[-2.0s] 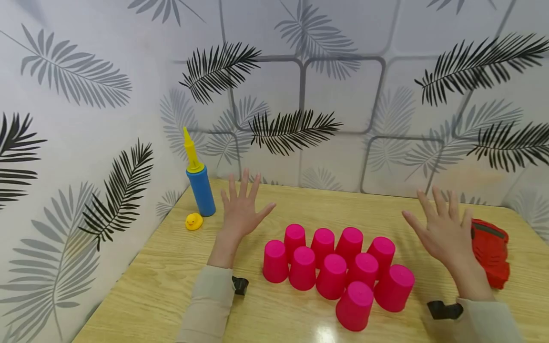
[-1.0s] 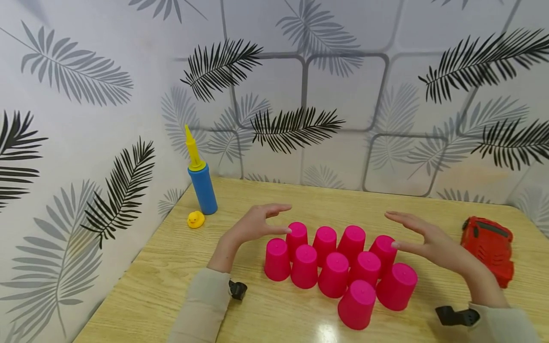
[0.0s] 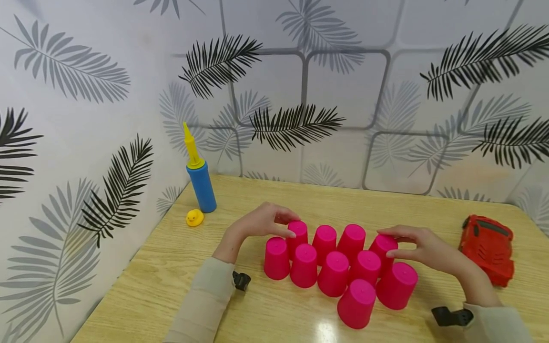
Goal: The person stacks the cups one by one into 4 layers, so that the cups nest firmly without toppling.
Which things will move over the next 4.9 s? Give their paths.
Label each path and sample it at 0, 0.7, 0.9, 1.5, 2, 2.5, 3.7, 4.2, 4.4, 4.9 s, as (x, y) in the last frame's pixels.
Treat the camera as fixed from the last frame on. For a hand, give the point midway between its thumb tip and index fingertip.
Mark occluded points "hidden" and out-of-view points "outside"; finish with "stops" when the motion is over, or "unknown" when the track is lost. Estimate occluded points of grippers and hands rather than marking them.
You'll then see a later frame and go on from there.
pink plastic cup: (297, 237) (300, 214) (303, 205) (308, 202) stops
pink plastic cup: (383, 252) (383, 252) (383, 252) (383, 252) (383, 252) (385, 252) (352, 207) (338, 206) (336, 206) (333, 205)
left hand: (297, 224) (299, 201) (300, 194) (305, 193) (311, 191) (312, 189) (275, 242) stops
right hand: (374, 239) (376, 239) (377, 238) (377, 238) (377, 238) (378, 239) (356, 203) (339, 198) (336, 197) (330, 194)

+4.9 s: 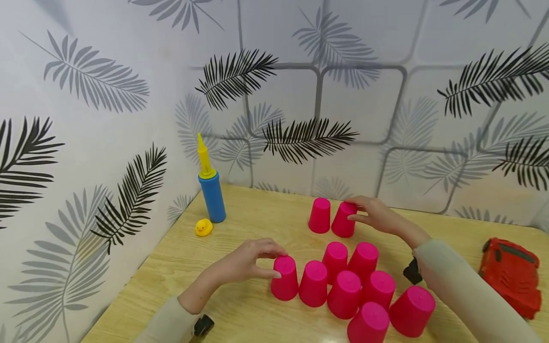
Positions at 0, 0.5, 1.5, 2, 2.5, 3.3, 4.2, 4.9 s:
pink plastic cup: (285, 278) (285, 278) (282, 234) (346, 197) (374, 212) (368, 222) stops
pink plastic cup: (412, 312) (412, 312) (412, 312) (412, 312) (412, 312) (412, 312) (415, 314) (423, 259)
left hand: (285, 259) (285, 259) (282, 219) (341, 186) (375, 201) (370, 210) (370, 203) (324, 214)
right hand: (342, 208) (344, 207) (414, 282) (411, 293) (414, 293) (416, 293) (415, 293) (426, 250)

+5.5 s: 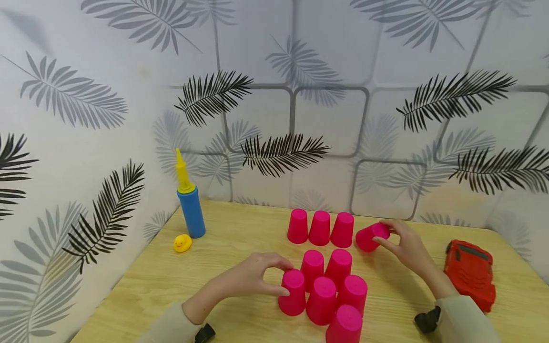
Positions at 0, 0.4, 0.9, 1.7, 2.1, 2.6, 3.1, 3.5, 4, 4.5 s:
pink plastic cup: (293, 293) (293, 293) (292, 293) (279, 223) (299, 197) (310, 198) (314, 200) stops
pink plastic cup: (353, 293) (353, 293) (353, 293) (353, 293) (353, 293) (353, 293) (353, 293) (356, 293) (378, 293) (397, 242)
left hand: (292, 271) (293, 271) (294, 272) (278, 211) (294, 189) (307, 189) (314, 189) (314, 187) (303, 188) (308, 231)
right hand: (371, 228) (362, 221) (361, 220) (377, 243) (360, 268) (353, 281) (353, 281) (353, 280) (379, 276) (403, 237)

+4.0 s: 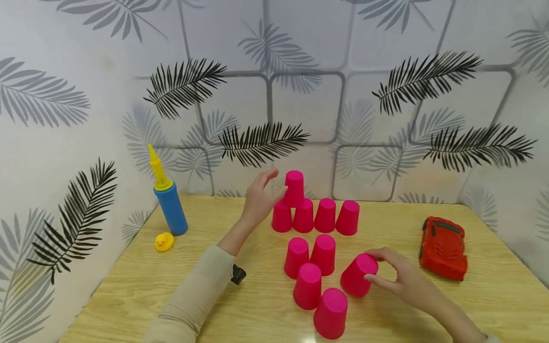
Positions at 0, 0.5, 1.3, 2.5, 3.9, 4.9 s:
pink plastic cup: (359, 274) (376, 225) (347, 191) (342, 191) stops
pink plastic cup: (297, 258) (297, 258) (297, 258) (292, 228) (321, 187) (316, 189)
left hand: (284, 178) (290, 220) (295, 241) (291, 213) (323, 179) (317, 176)
right hand: (359, 258) (381, 220) (347, 182) (346, 244) (324, 291) (324, 291)

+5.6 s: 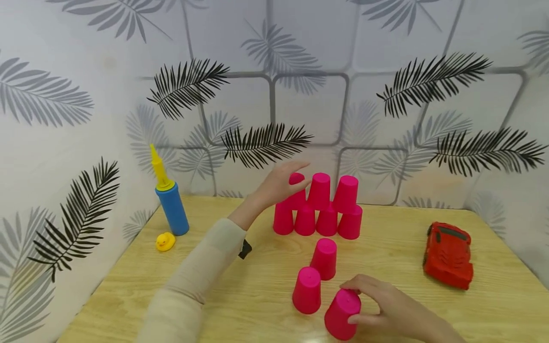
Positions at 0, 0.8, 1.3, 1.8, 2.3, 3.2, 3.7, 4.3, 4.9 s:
pink plastic cup: (342, 314) (384, 200) (353, 161) (341, 162) stops
pink plastic cup: (307, 290) (307, 290) (307, 290) (307, 290) (307, 290) (291, 269) (281, 184) (300, 163) (308, 161)
left hand: (308, 174) (308, 258) (306, 272) (305, 272) (305, 272) (290, 251) (276, 177) (296, 156) (308, 151)
right hand: (340, 294) (388, 202) (355, 156) (340, 152) (334, 151) (355, 178) (332, 224) (320, 245) (321, 246)

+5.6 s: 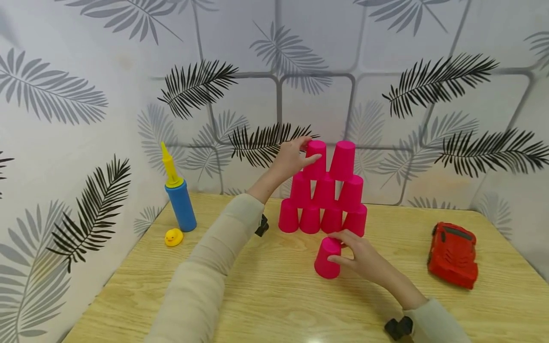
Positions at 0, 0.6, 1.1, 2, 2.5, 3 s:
pink plastic cup: (328, 258) (340, 259) (379, 211) (358, 124) (339, 123) (335, 125)
left hand: (314, 150) (298, 164) (288, 194) (287, 203) stops
right hand: (325, 244) (339, 242) (383, 201) (364, 118) (341, 113) (334, 114)

